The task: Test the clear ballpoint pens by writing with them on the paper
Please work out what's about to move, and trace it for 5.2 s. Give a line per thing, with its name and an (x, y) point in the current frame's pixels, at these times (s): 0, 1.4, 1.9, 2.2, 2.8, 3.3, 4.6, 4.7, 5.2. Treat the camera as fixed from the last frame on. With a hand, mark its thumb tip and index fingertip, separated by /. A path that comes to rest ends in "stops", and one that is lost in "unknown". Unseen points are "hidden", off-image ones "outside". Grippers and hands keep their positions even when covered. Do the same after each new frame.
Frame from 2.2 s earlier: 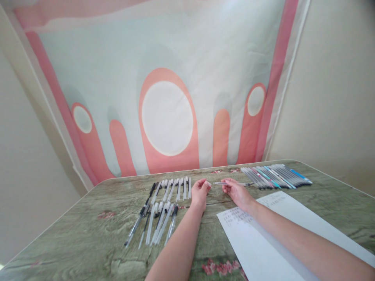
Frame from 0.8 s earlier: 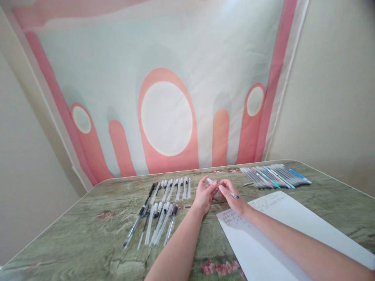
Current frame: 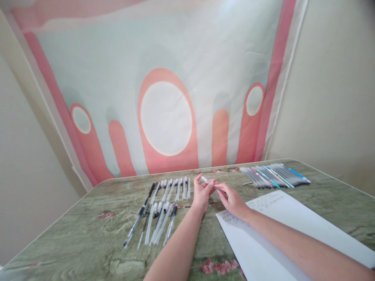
clear ballpoint pen: (215, 187) (208, 185) (219, 178) (237, 175) (243, 175) stops
clear ballpoint pen: (189, 188) (189, 188) (189, 188) (189, 188) (189, 188) (189, 188) (193, 185) (194, 185) (199, 187)
white paper with handwriting: (280, 242) (280, 242) (280, 242) (280, 242) (280, 242) (280, 242) (280, 242) (265, 231) (248, 235)
translucent white pen cap: (204, 179) (199, 178) (210, 169) (233, 169) (240, 170) (240, 170) hidden hidden hidden
translucent white pen cap: (189, 180) (189, 180) (189, 180) (189, 180) (189, 180) (189, 180) (192, 181) (195, 181) (203, 183)
left hand: (213, 183)/(203, 175) (208, 181)/(197, 174) (208, 182)/(201, 174) (211, 189)/(213, 184) (209, 189)/(211, 185) (206, 190)/(209, 185) (195, 191)/(199, 189) stops
right hand: (219, 193)/(214, 187) (219, 191)/(215, 190) (224, 185)/(222, 186) (241, 180)/(240, 182) (252, 180)/(249, 181) (254, 180)/(251, 180) (224, 187)/(224, 188) (223, 185)/(224, 187) (217, 183)/(218, 185)

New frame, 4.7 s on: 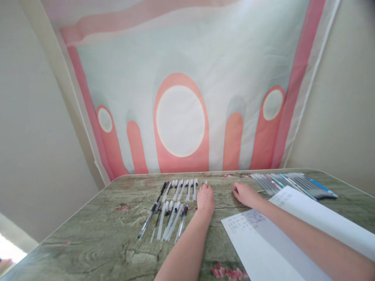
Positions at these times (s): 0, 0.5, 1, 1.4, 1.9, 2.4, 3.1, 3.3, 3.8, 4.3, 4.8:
clear ballpoint pen: (206, 187) (210, 190) (212, 190) (214, 181) (209, 184) (191, 188) (192, 188) (193, 188) (204, 179) (216, 182) (224, 182)
white paper with handwriting: (286, 240) (263, 244) stops
translucent white pen cap: (206, 183) (215, 186) (216, 186) (216, 173) (202, 175) hidden hidden hidden hidden hidden hidden
left hand: (208, 192)/(212, 192) (209, 192)/(213, 191) (210, 193)/(213, 193) (214, 188)/(217, 183) (214, 183)/(211, 181) (190, 181)/(192, 181) (188, 181)/(190, 182) (193, 180)/(194, 181) (209, 178)/(211, 179) (216, 181)/(215, 181) (223, 185)/(225, 188)
right hand: (235, 190)/(236, 192) (229, 187)/(229, 189) (228, 187)/(228, 189) (223, 187)/(223, 191) (219, 193)/(220, 197) (223, 187)/(220, 188) (223, 188)/(221, 189) (223, 188)/(220, 188) (221, 186)/(218, 182) (222, 184)/(221, 179) (229, 180)/(227, 179)

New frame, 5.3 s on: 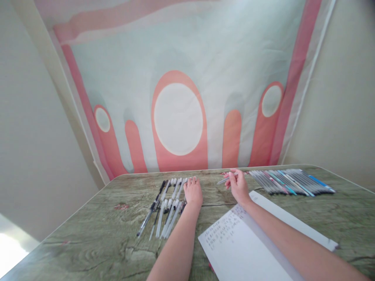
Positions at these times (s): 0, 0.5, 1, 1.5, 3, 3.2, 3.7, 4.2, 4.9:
clear ballpoint pen: (228, 179) (227, 178) (224, 178) (216, 180) (208, 181) stops
left hand: (198, 185)/(202, 182) (201, 187)/(205, 188) (224, 194)/(225, 192) (209, 178)/(213, 179) (202, 179)/(205, 180) stops
right hand: (232, 174)/(231, 171) (231, 175)/(230, 171) (231, 174)/(229, 172) (226, 176)/(221, 173) (222, 182)/(221, 180) (223, 182)/(220, 180) (223, 183)/(218, 179) (222, 184)/(219, 182) (225, 182)/(227, 191)

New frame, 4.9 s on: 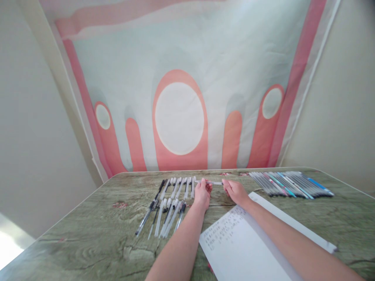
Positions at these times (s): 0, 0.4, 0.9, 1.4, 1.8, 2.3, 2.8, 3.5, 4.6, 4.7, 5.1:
right hand: (225, 182)/(226, 191) (224, 182)/(225, 185) (224, 182)/(222, 182) (223, 183)/(222, 182) (225, 181)/(224, 187) stops

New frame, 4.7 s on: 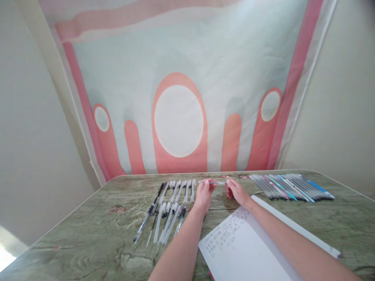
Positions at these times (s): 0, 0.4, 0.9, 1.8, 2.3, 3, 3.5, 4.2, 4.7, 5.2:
clear ballpoint pen: (213, 183) (212, 182) (212, 182) (226, 182) (248, 171) (263, 189) stops
white paper with handwriting: (258, 244) (258, 244) (258, 244) (259, 247) (260, 248) (264, 248) (264, 244) stops
left hand: (209, 180)/(211, 181) (207, 180)/(209, 181) (207, 180)/(210, 180) (221, 183)/(225, 184) (245, 220)/(247, 208) (245, 220)/(244, 208) stops
right hand: (227, 181)/(228, 190) (227, 181)/(226, 188) (228, 179)/(227, 188) (225, 180)/(219, 183) (240, 169)/(240, 172) (255, 194)/(254, 195) (253, 193)/(255, 196) (252, 194)/(254, 196) (253, 195)/(255, 197) (252, 191)/(253, 194)

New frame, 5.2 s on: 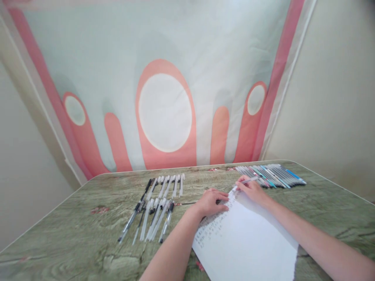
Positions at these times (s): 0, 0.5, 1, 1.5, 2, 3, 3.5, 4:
clear ballpoint pen: (246, 182) (211, 176) (214, 175) stops
right hand: (237, 183)/(238, 185) (210, 172)/(205, 176) (211, 172)/(206, 175) (211, 171)/(207, 175) (212, 170)/(208, 174) (214, 169)/(210, 172) stops

